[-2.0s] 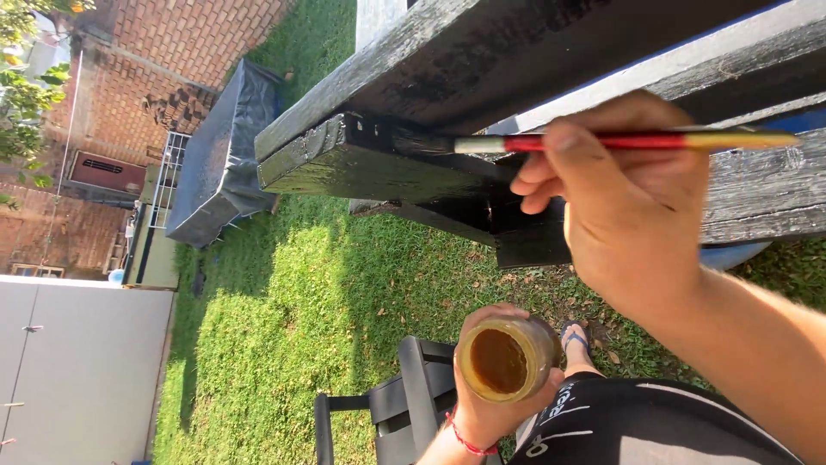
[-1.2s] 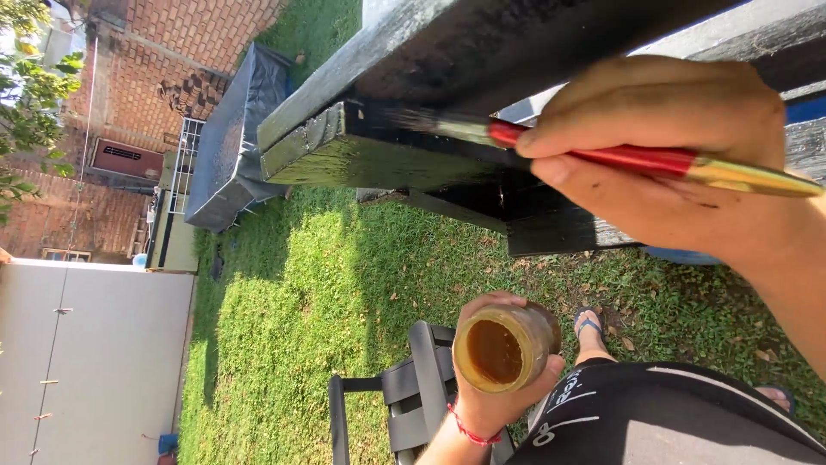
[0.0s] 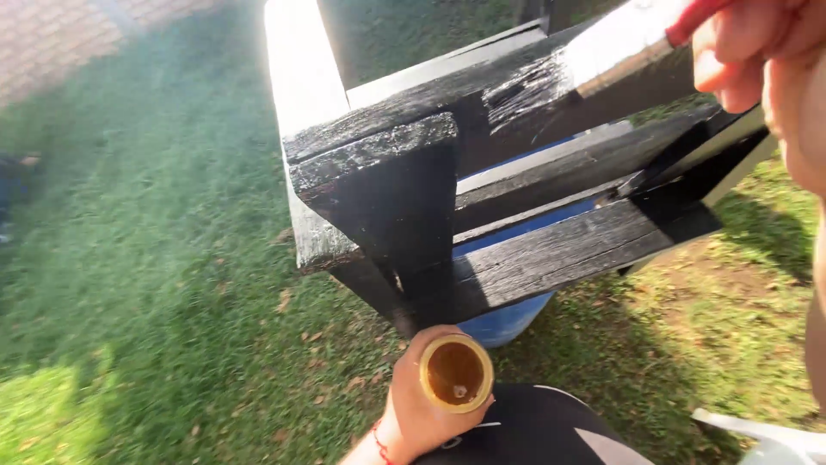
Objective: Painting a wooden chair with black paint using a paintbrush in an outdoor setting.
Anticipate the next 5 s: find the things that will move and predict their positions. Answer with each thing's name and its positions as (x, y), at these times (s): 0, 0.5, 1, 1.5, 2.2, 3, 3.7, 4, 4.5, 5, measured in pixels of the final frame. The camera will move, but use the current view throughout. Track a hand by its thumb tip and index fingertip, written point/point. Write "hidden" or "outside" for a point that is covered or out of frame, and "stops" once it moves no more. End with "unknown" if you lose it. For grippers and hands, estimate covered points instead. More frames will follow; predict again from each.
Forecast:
red-handled paintbrush: (671, 26) (689, 110) (546, 167) (548, 181) (605, 173) (597, 224) (530, 225) (552, 202) (540, 215) (573, 198)
open jar of amber varnish: (456, 372) (438, 372) (464, 385) (481, 413) (494, 402) (495, 387) (467, 359) (482, 364) (501, 372) (498, 382)
left hand: (489, 396)/(460, 332) (470, 400)/(449, 333) (509, 391)/(466, 347) (522, 408)/(464, 362) (535, 396)/(480, 356) (540, 399)/(496, 346) (509, 366)/(466, 321) (522, 369)/(477, 324) (540, 373)/(490, 329) (539, 386)/(486, 343)
right hand: outside/(715, 50) (779, 110)/(725, 89) (560, 162)/(548, 163) (538, 177)/(535, 174) (620, 173)/(597, 168) (575, 218)/(573, 210) (538, 226)/(535, 219) (563, 205)/(551, 193) (541, 221)/(534, 215) (559, 198)/(550, 191)

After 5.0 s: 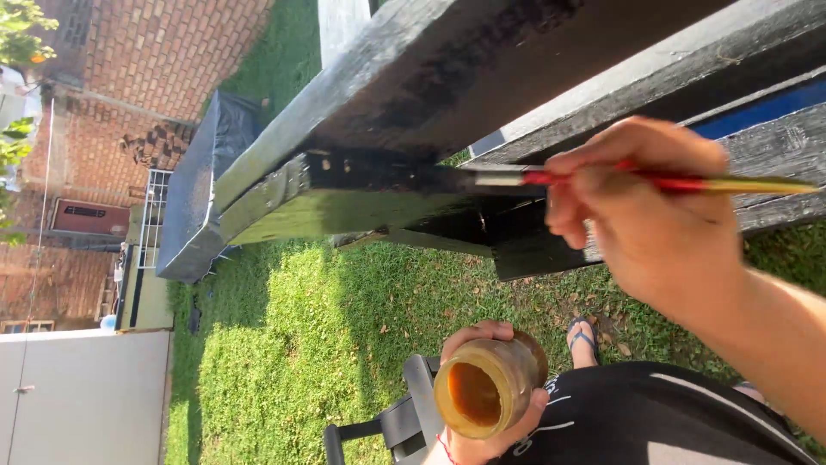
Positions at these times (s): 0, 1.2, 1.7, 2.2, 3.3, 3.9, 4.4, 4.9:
red-handled paintbrush: (594, 180) (790, 324) outside (807, 200) outside outside outside outside
open jar of amber varnish: (488, 381) (508, 383) (586, 381) outside (584, 461) (709, 450) (782, 440) (622, 380)
left hand: (538, 395)/(490, 336) (558, 390)/(515, 330) (649, 399)/(574, 322) outside/(731, 414) outside/(570, 392) outside/(668, 381) outside/(715, 356) (666, 402)/(590, 331)
right hand: (575, 179)/(551, 173) (813, 344)/(758, 350) outside outside/(795, 206) outside/(815, 320) outside outside outside

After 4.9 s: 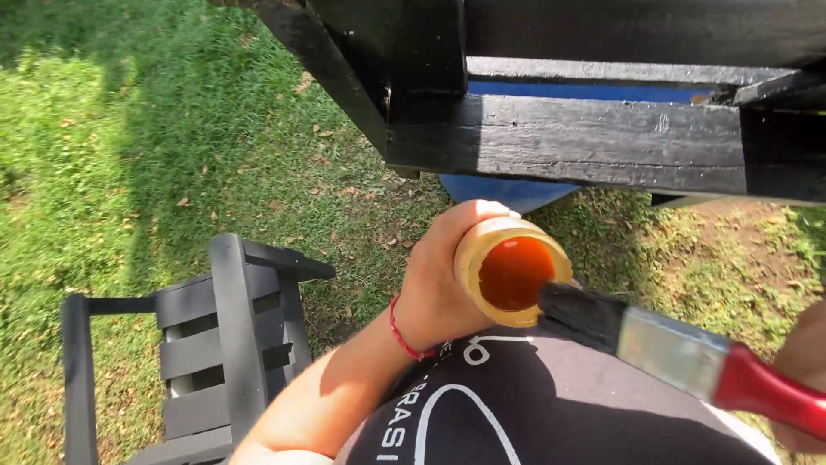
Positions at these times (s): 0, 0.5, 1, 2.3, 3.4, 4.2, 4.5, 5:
red-handled paintbrush: (729, 375) (543, 316) (658, 257) (768, 221) (723, 173) (575, 94) outside (761, 147)
open jar of amber varnish: (514, 269) (465, 274) (544, 265) (405, 195) (298, 189) (296, 195) (286, 194) (283, 186)
left hand: (540, 293)/(506, 217) (487, 298)/(464, 220) (564, 282)/(537, 208) (405, 249)/(425, 136) (331, 236)/(333, 147) (324, 240)/(328, 151) (315, 241)/(321, 154) (310, 232)/(320, 146)
right hand: (760, 425)/(783, 427) (614, 357)/(571, 309) (776, 230)/(702, 227) outside/(813, 282) (704, 242)/(784, 183) (593, 142)/(626, 131) outside (752, 217)/(818, 249)

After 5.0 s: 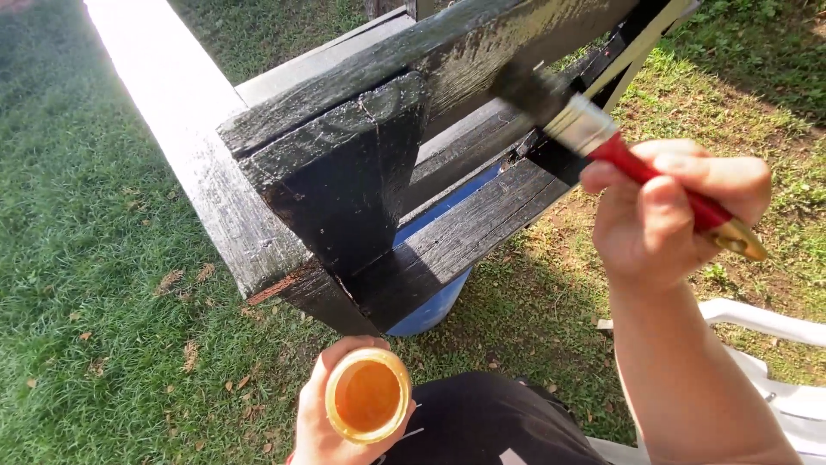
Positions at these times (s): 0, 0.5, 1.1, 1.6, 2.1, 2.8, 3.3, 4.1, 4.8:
red-handled paintbrush: (622, 159) (554, 175) (570, 124) (588, 93) (593, 95) (558, 166) (720, 58) (691, 41) (553, 129)
left hand: (414, 408)/(372, 340) (412, 405)/(370, 336) (415, 402)/(371, 332) (419, 404)/(377, 332) (424, 409)/(383, 337) (424, 403)/(387, 329) (428, 403)/(393, 330) (425, 403)/(388, 333) (414, 412)/(373, 344)
right hand: (649, 179)/(673, 173) (592, 180)/(605, 188) (584, 143)/(611, 139) (612, 121)/(634, 107) (612, 119)/(624, 111) (582, 184)/(597, 168) (739, 83)/(734, 90) (705, 45)/(704, 49) (563, 143)/(563, 156)

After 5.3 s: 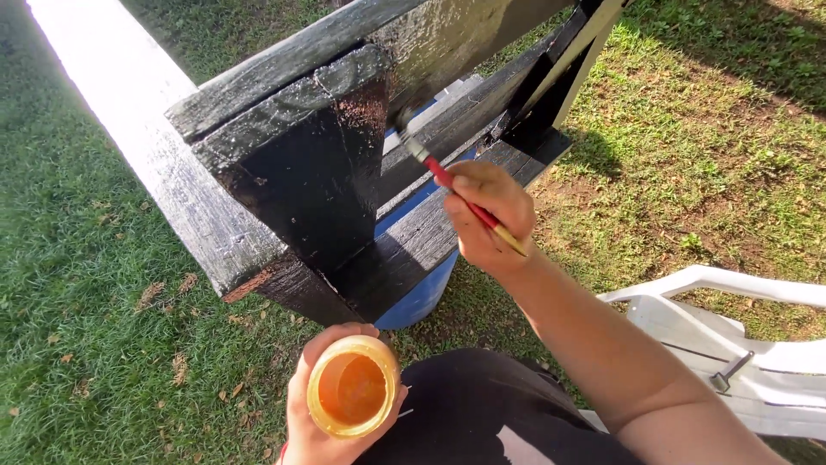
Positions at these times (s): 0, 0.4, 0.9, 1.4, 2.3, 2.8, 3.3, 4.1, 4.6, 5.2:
red-handled paintbrush: (452, 183) (495, 123) (481, 138) (544, 132) (507, 168) (508, 184) (486, 185) (436, 199) (493, 136) (512, 126)
open jar of amber varnish: (352, 384) (353, 382) (351, 384) (347, 391) (347, 400) (341, 413) (347, 412) (332, 419) (340, 398) (344, 397)
left hand: (405, 395)/(357, 329) (405, 397)/(357, 330) (405, 397)/(354, 329) (403, 400)/(356, 336) (401, 410)/(356, 342) (396, 424)/(330, 355) (401, 423)/(347, 355) (390, 416)/(325, 354) (400, 396)/(349, 341) (405, 392)/(351, 333)
right hand: (458, 196)/(464, 181) (509, 139)/(514, 129) (492, 175)/(479, 153) (549, 167)/(546, 149) (519, 165)/(516, 163) (508, 198)/(510, 201) (496, 201)/(490, 202) (440, 205)/(434, 203) (493, 142)/(489, 143) (508, 132)/(505, 141)

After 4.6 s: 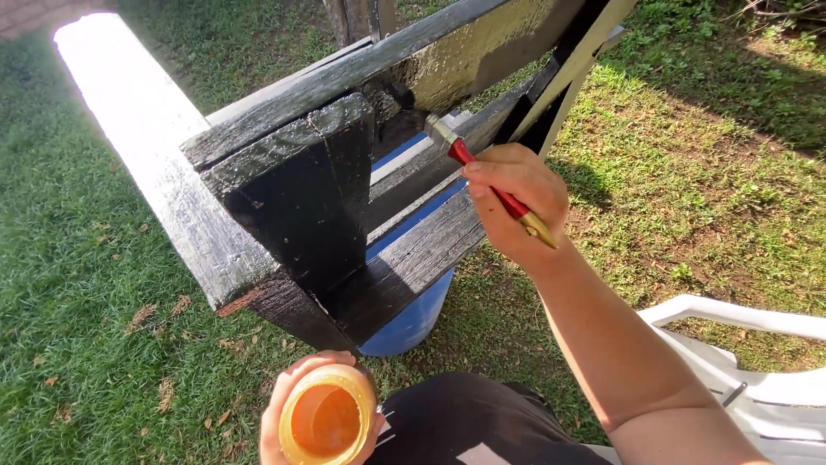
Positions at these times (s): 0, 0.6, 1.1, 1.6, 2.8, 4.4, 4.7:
red-handled paintbrush: (475, 168) (491, 160) (506, 136) (551, 102) (559, 117) (601, 58) (610, 70)
open jar of amber varnish: (328, 413) (332, 412) (333, 405) (336, 405) (327, 409) hidden (362, 377)
right hand: (475, 173)/(471, 175) (488, 165)/(484, 173) (514, 136)/(512, 151) (566, 112)/(559, 110) (557, 121)/(550, 137) (593, 71)/(580, 92) (591, 72)/(596, 70)

